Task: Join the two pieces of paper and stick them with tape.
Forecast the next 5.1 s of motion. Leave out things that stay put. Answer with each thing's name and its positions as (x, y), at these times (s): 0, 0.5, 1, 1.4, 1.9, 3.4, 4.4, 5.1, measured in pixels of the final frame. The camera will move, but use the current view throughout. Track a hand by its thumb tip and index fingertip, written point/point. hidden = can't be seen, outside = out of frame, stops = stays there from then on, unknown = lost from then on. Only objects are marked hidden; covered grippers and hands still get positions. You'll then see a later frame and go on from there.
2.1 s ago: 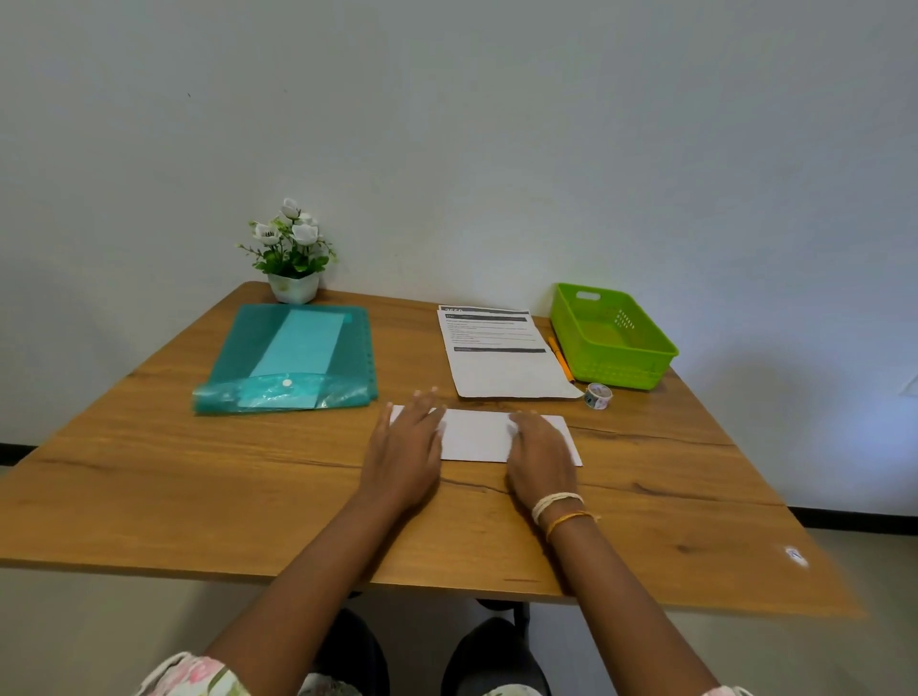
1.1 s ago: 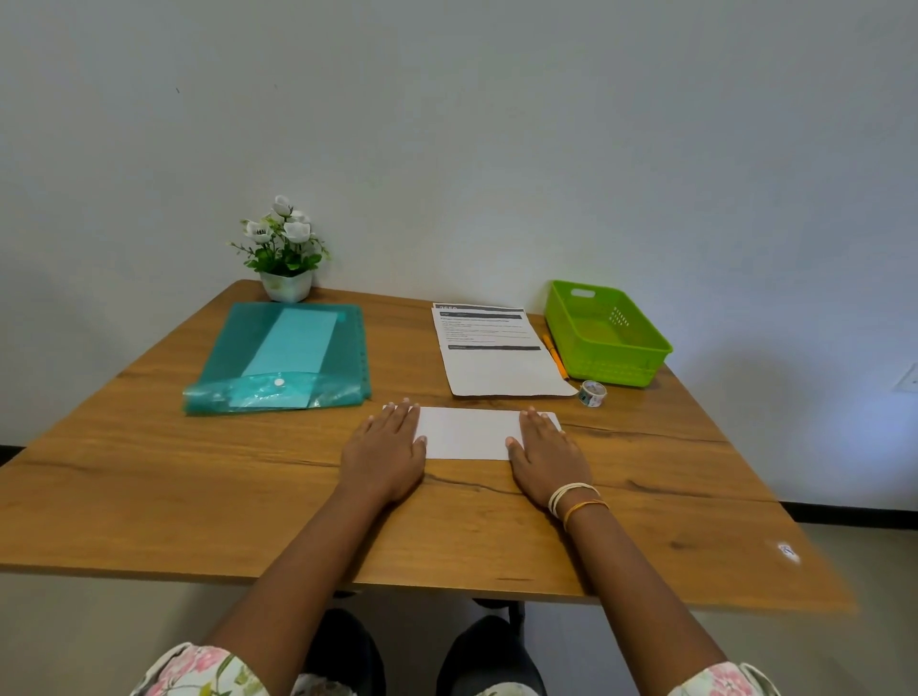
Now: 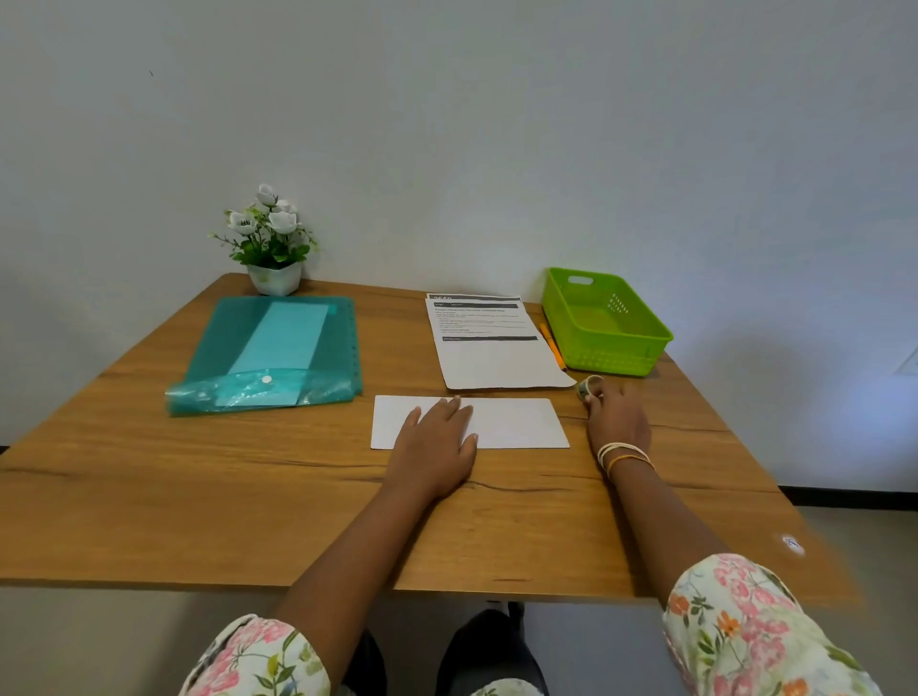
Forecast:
small patterned tape roll: (588, 389) (477, 416) (463, 414) (462, 414) (463, 417) (417, 371) stops
small piece of patterned tape: hidden hidden hidden hidden (475, 413) (484, 409) (543, 416) (541, 416)
left hand: (474, 430)/(469, 399) (469, 416)/(476, 385) (456, 405)/(459, 407) (455, 406)/(465, 397) (460, 408)/(466, 407) (459, 406)/(464, 396) (482, 424)/(470, 410) (481, 424)/(470, 409)
right hand: (594, 396)/(596, 390) (484, 408)/(479, 414) (467, 415)/(487, 389) (468, 407)/(477, 392) (483, 406)/(479, 401) (492, 406)/(492, 405) (534, 416)/(547, 398) (534, 412)/(544, 405)

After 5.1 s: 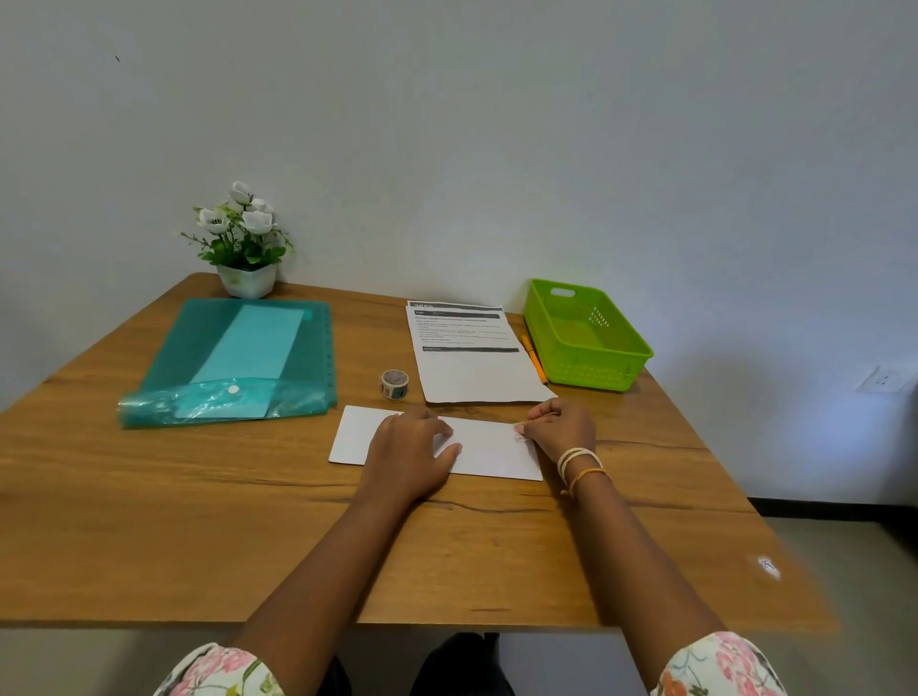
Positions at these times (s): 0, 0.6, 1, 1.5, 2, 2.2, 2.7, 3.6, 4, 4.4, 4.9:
right hand: (515, 428)/(525, 421) (524, 427)/(521, 415) (538, 425)/(522, 421) (528, 431)/(522, 421) (529, 429)/(524, 420) (523, 424)/(527, 421) (522, 429)/(526, 431) (523, 423)/(522, 425) (531, 427)/(528, 432) (529, 429)/(524, 438) (540, 436)/(526, 432)

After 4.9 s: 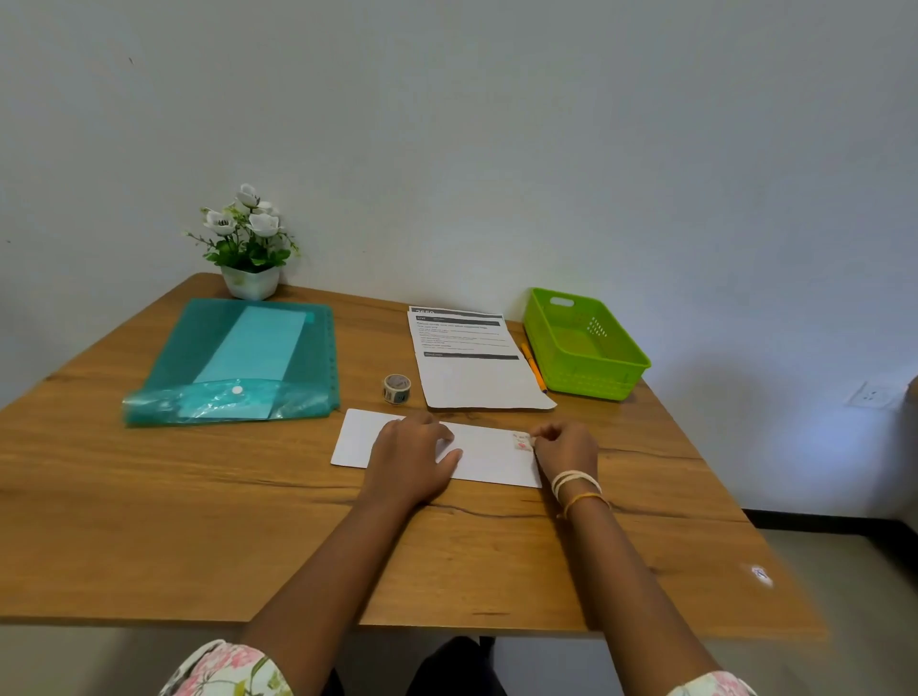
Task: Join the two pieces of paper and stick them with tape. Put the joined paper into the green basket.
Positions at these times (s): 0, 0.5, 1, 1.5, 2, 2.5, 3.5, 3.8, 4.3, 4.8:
white envelope: (439, 448) (435, 448) (437, 446) (436, 447) (439, 451) (437, 469) (590, 331) (605, 343) (601, 356) (601, 356)
small piece of patterned tape: (522, 441) hidden hidden hidden (520, 434) (511, 435) (564, 269) hidden hidden hidden
left hand: (462, 445)/(452, 429) (462, 445)/(450, 430) (463, 445)/(449, 431) (462, 442)/(448, 431) (461, 446)/(439, 411) (476, 467)/(428, 428) (570, 332)/(561, 351) (548, 390)/(545, 381) (522, 429)/(526, 415) (463, 425)/(470, 400)
right hand: (540, 442)/(527, 439) (519, 467)/(513, 432) (506, 456)/(513, 428) (512, 456)/(521, 428) (527, 458)/(535, 443) (533, 456)/(540, 453) (598, 378)/(599, 366) (624, 360)/(625, 353) (621, 340)/(654, 350) (478, 436)/(487, 402)

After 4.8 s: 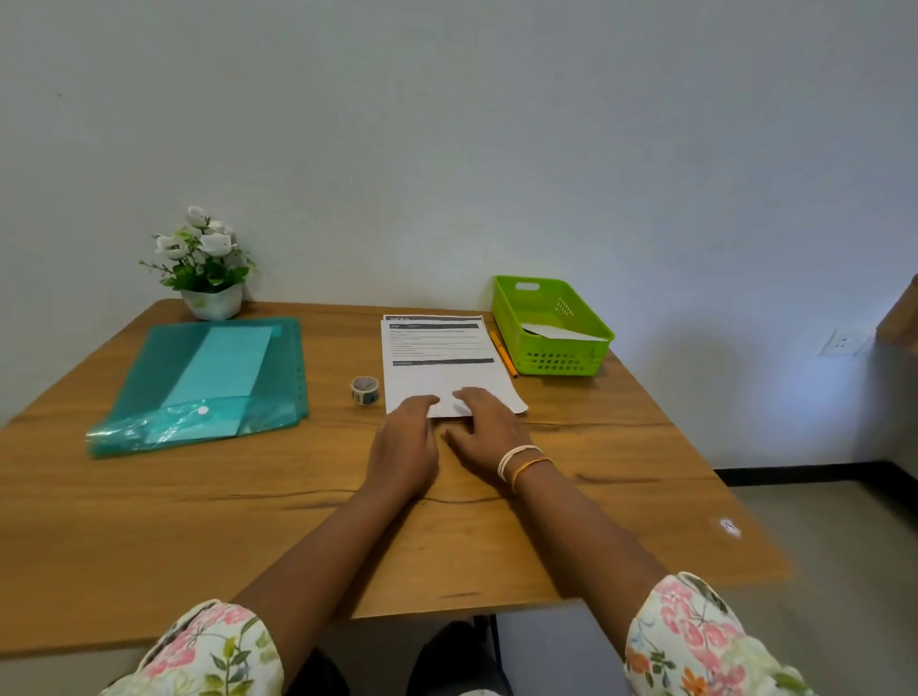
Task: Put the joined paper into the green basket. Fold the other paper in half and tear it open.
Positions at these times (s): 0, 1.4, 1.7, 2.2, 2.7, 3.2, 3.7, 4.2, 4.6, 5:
printed sheet with narrow dark bands: (446, 366) (457, 479) (444, 481) (428, 472) (441, 474) (454, 468) (447, 469) (454, 464) stops
left hand: (430, 418)/(435, 393) (313, 393)/(330, 391) (343, 412)/(318, 384) (326, 439)/(334, 409) (338, 445)/(346, 415) (332, 432)/(330, 400) (315, 425)/(320, 401) (376, 462)/(389, 448) (372, 452)/(363, 439) (376, 451)/(369, 427)
right hand: (447, 426)/(454, 393) (534, 448)/(522, 449) (536, 445)/(521, 451) (533, 455)/(512, 454) (411, 452)/(406, 437) (416, 453)/(430, 425) (391, 461)/(395, 449) (424, 416)/(425, 404) (397, 458)/(405, 432) (402, 462)/(399, 437)

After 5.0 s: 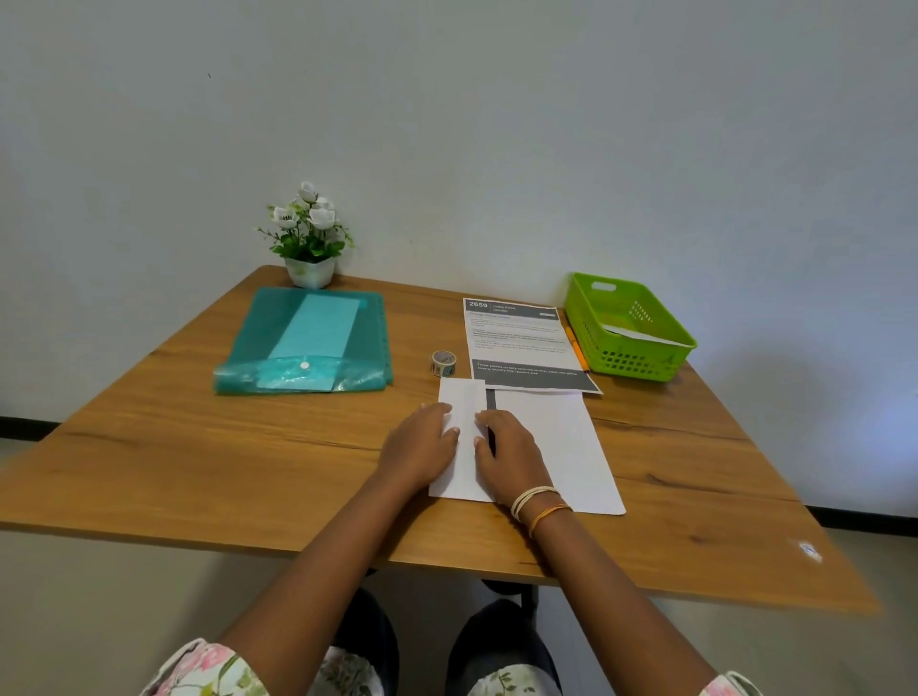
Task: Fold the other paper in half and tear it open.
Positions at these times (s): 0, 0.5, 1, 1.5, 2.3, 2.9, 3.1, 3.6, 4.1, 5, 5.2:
printed sheet with narrow dark bands: (519, 445) (520, 444) (529, 445) (535, 454) (537, 446) (523, 437) (525, 450) (513, 442) (514, 437) (562, 436) (562, 435)
left hand: (454, 422)/(447, 400) (439, 403)/(426, 405) (462, 382)/(484, 391) (482, 430)/(491, 418) (451, 431)/(468, 432) (492, 438)/(502, 404) (493, 440)/(502, 413) (494, 441)/(499, 412) (482, 436)/(476, 401) (485, 436)/(465, 400) (481, 436)/(466, 401)
right hand: (477, 436)/(476, 412) (480, 440)/(475, 417) (494, 398)/(479, 415) (527, 440)/(536, 419) (472, 456)/(504, 440) (542, 431)/(536, 425) (560, 450)/(548, 446) (508, 429)/(506, 411) (541, 440)/(565, 415) (534, 430)/(554, 410) (530, 425)/(547, 399)

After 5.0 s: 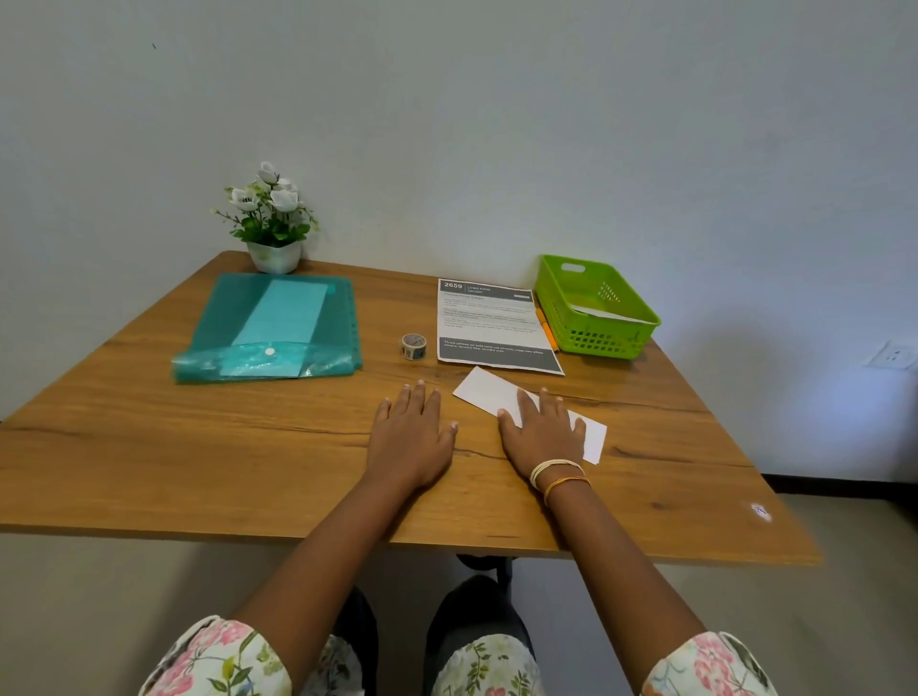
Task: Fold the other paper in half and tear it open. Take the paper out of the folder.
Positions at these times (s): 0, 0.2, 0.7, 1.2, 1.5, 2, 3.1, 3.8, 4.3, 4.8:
printed sheet with narrow dark bands: (529, 413) (527, 413) (502, 400) stops
translucent teal plastic folder: (274, 327) (274, 327) (272, 324) (302, 330) (314, 336) (303, 337) (306, 342) stops
stack of white envelopes: (280, 323) (280, 323) (276, 321) (304, 328) (316, 329) (307, 327) (304, 325) (320, 336) (322, 344) (315, 340)
white envelope: hidden hidden hidden hidden hidden hidden hidden (318, 336) (320, 340) (349, 350)
left hand: (454, 416)/(435, 382) (450, 417)/(435, 383) (331, 385)/(328, 357) (330, 382)/(326, 372) (330, 388)/(340, 371) (268, 352)/(286, 360) (288, 356)/(284, 363) (286, 359)/(285, 365) (310, 376)/(297, 361) (306, 375)/(298, 360)
right hand: (503, 409)/(523, 389) (499, 404)/(515, 378) (391, 403)/(387, 390) (381, 388)/(382, 377) (360, 384)/(355, 343) (365, 380)/(357, 370) (347, 362)/(347, 364) (360, 386)/(348, 370) (370, 380)/(359, 376) (407, 332)/(404, 330)

